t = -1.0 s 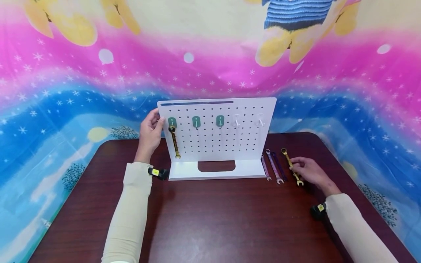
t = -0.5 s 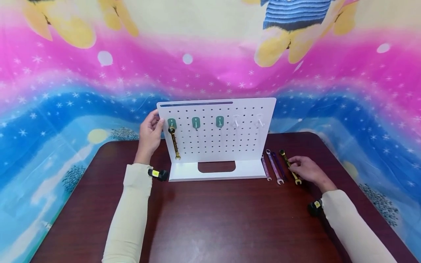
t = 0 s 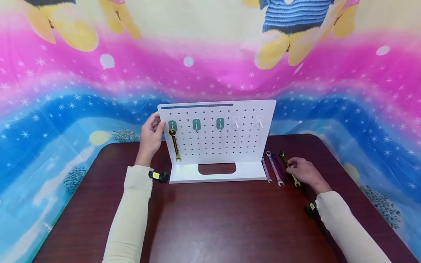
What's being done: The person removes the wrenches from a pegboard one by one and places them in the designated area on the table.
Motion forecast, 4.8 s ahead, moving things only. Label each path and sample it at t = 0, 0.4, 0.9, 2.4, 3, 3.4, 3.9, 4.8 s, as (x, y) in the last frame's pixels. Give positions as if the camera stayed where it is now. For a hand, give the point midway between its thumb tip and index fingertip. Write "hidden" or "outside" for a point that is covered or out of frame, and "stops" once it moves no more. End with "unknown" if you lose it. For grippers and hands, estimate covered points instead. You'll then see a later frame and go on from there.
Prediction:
gold combination wrench: (176, 145) (176, 145) (176, 145) (176, 145) (176, 145) (176, 145) (173, 147) (175, 154)
right hand: (290, 167) (289, 167) (290, 168) (245, 157) (199, 155) (183, 151) (175, 154) (175, 159)

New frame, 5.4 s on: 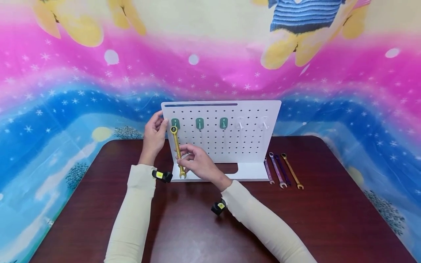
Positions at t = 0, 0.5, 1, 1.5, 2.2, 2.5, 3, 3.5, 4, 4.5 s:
gold combination wrench: (178, 152) (180, 152) (203, 157) (245, 165) (292, 169) (298, 168) stops
right hand: (178, 156) (179, 156) (202, 161) (244, 168) (293, 169) (299, 168) (302, 172) stops

